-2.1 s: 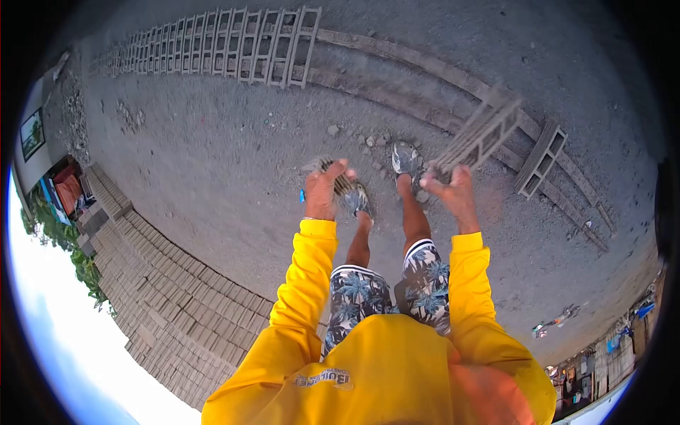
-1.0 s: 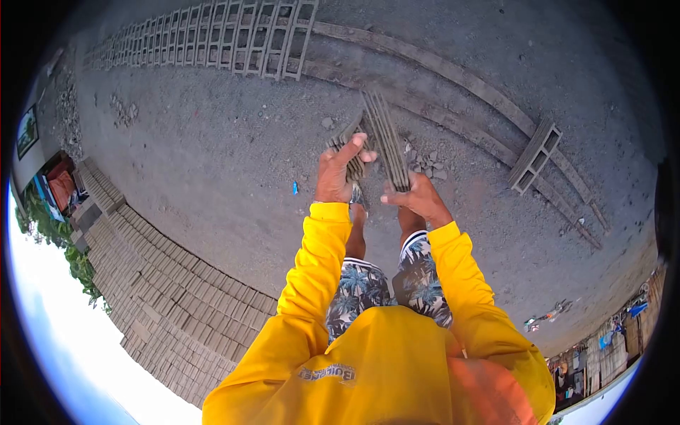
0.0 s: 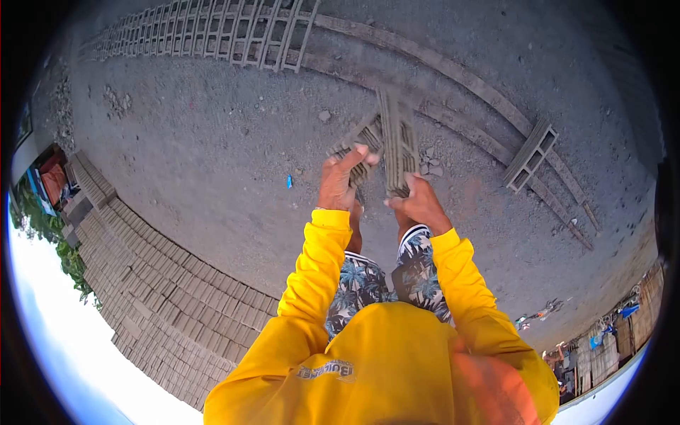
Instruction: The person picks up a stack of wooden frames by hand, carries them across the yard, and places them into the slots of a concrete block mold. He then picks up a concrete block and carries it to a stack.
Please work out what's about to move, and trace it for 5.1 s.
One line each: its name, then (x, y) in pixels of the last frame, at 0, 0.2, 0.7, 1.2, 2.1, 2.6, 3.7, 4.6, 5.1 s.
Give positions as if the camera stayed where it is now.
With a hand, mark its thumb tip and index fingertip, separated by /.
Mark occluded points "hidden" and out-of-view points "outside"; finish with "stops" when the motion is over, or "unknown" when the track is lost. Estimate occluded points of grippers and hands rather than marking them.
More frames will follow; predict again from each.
bundle of gray ladder-shaped frames: (360, 142) (318, 179) (355, 225) (415, 264) (536, 247) (529, 228) (534, 164) (527, 146) (527, 146)
bundle of gray ladder-shaped frames: (397, 141) (379, 152) (365, 220) (429, 270) (543, 244) (540, 227) (537, 167) (530, 149) (530, 149)
left hand: (355, 158)/(356, 156) (344, 196)/(345, 191) (345, 254)/(359, 238) (432, 301)/(440, 280) (566, 288)/(551, 276) (557, 256)/(548, 231) (505, 206)/(497, 204) (258, 195)/(266, 193) (237, 139)/(246, 140)
right hand: (390, 201)/(399, 178) (383, 205)/(390, 187) (352, 259)/(360, 245) (435, 304)/(443, 276) (516, 230)/(509, 226) (530, 204)/(527, 202) (545, 163)/(549, 152) (320, 127)/(326, 121) (285, 68)/(282, 61)

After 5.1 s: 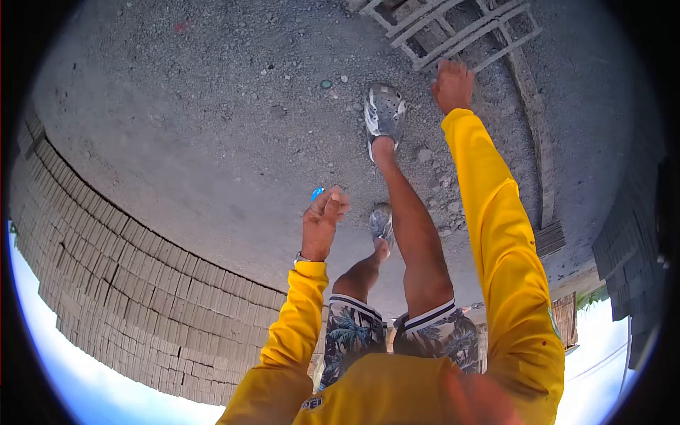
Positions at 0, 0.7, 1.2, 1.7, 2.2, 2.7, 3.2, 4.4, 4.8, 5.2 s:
bundle of gray ladder-shaped frames: (478, 32) (442, 6) outside (125, 26) (106, 40) (114, 41) (110, 39) (128, 52) (64, 193) (57, 300)
bundle of gray ladder-shaped frames: hidden hidden hidden outside outside outside hidden hidden (500, 248) (559, 364)
left hand: (334, 195)/(340, 190) (281, 124)/(290, 119) (189, 81)/(211, 82) (106, 50)/(149, 27) (92, 66)/(120, 53) (92, 58)/(117, 51) (83, 50)/(102, 48) (134, 87)/(150, 85) (59, 201)/(65, 200) (61, 255)/(67, 255)
right hand: (436, 79)/(442, 67) (373, 23)/(386, 11) outside (109, 71)/(120, 52) outside outside outside unknown

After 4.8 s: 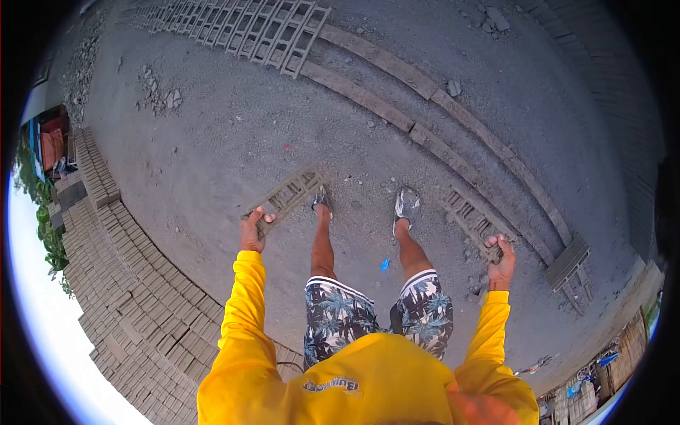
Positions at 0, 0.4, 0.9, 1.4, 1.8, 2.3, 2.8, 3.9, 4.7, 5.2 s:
bundle of gray ladder-shaped frames: (285, 199) (255, 251) (388, 174) (229, 236) (464, 192) (276, 242) (445, 293) (524, 361) (573, 334) (566, 323)
bundle of gray ladder-shaped frames: (476, 221) (589, 302) (466, 181) (586, 250) (460, 197) (577, 265) (456, 274) (525, 357) (574, 333) (570, 323)
left hand: (259, 208)/(261, 210) (245, 237)/(246, 240) (339, 185)/(338, 182) (204, 225)/(205, 227) (423, 196)/(421, 191) (239, 237)/(240, 234) (424, 272)/(423, 266) (526, 369)/(524, 362) (569, 355)/(564, 347) (576, 340)/(571, 332)
right hand: (501, 238)/(500, 235) (594, 296)/(594, 293) (471, 233)/(470, 222) (576, 242)/(577, 243) (440, 240)/(440, 231) (570, 267)/(569, 265) (431, 305)/(430, 285) (515, 340)/(513, 334) (553, 320)/(551, 316) (559, 308)/(557, 305)

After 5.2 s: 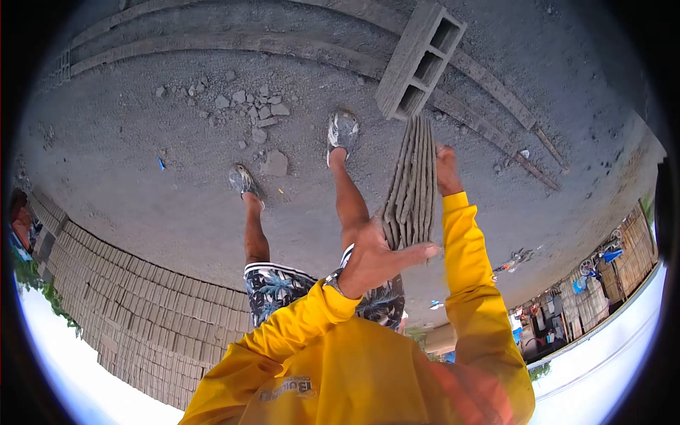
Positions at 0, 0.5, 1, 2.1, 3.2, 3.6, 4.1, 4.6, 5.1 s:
bundle of gray ladder-shaped frames: (402, 186) (426, 80) (424, 78) (430, 71) (61, 202) hidden hidden hidden hidden
bundle of gray ladder-shaped frames: (421, 186) (436, 83) (430, 81) (437, 75) (59, 207) hidden hidden hidden hidden
left hand: (432, 251)/(415, 219) (424, 145)/(409, 136) (411, 134)/(399, 126) (395, 134)/(384, 131) (94, 215)/(99, 211) (59, 191)/(64, 188) unknown
right hand: (423, 155)/(419, 149) (457, 59)/(457, 48) (445, 60)/(447, 50) (447, 57)/(449, 41) (96, 187)/(104, 179) (109, 107)/(116, 97) (44, 103)/(47, 99) (55, 90)/(54, 84) (52, 93)/(52, 86)

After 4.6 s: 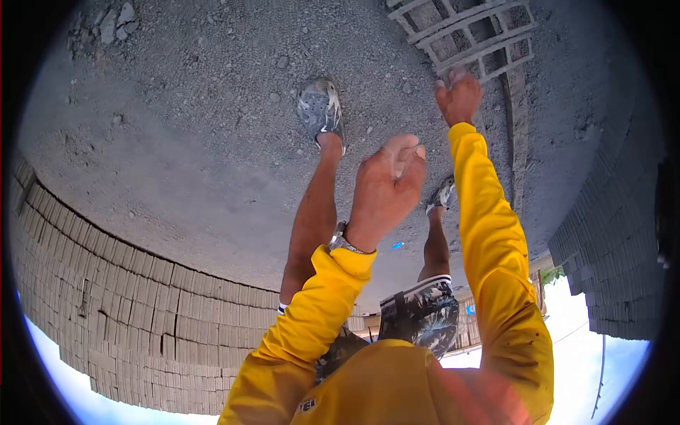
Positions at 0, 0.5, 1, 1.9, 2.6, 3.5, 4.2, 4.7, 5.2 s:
bundle of gray ladder-shaped frames: (484, 48) (474, 35) (468, 7) outside hidden outside outside hidden hidden
bundle of gray ladder-shaped frames: hidden hidden hidden outside outside outside hidden hidden (562, 40)
left hand: (425, 156)/(417, 142) (375, 112)/(377, 104) (342, 77)/(358, 79) outside unknown
right hand: (439, 82)/(453, 70) (408, 42)/(429, 35) outside (474, 9)/outside outside outside unknown

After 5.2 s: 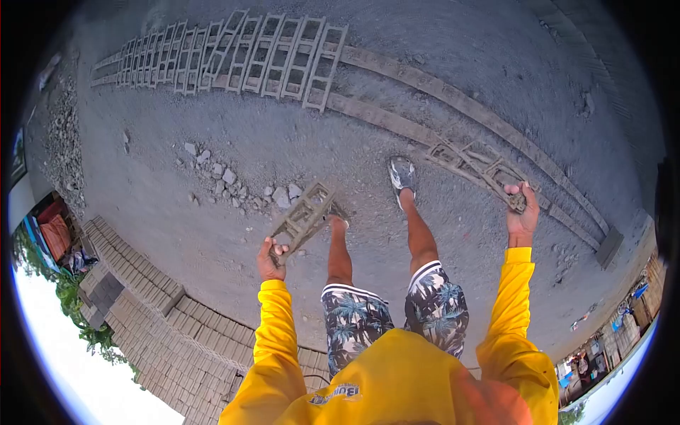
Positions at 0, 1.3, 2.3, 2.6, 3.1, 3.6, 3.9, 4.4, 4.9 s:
bundle of gray ladder-shaped frames: (304, 219) (204, 248) (215, 246) (288, 206) (249, 235) (257, 212) (284, 191) (333, 130) (342, 113)
bundle of gray ladder-shaped frames: (480, 170) (583, 193) (563, 161) (403, 161) (305, 201) (275, 202) (298, 184) (347, 127) (358, 118)
left hand: (267, 240)/(272, 242) (193, 258)/(195, 258) (213, 246)/(216, 247) (294, 202)/(297, 200) (267, 248)/(274, 240) (274, 231)/(279, 221) (289, 212)/(290, 194) (357, 156)/(353, 139) (328, 117)/(328, 108)
right hand: (527, 185)/(523, 183) (585, 192)/(583, 189) (544, 163)/(547, 158) (364, 220)/(377, 207) (294, 236)/(303, 231) (308, 210)/(304, 199) (301, 184)/(304, 178) (323, 125)/(326, 127) (373, 101)/(383, 100)

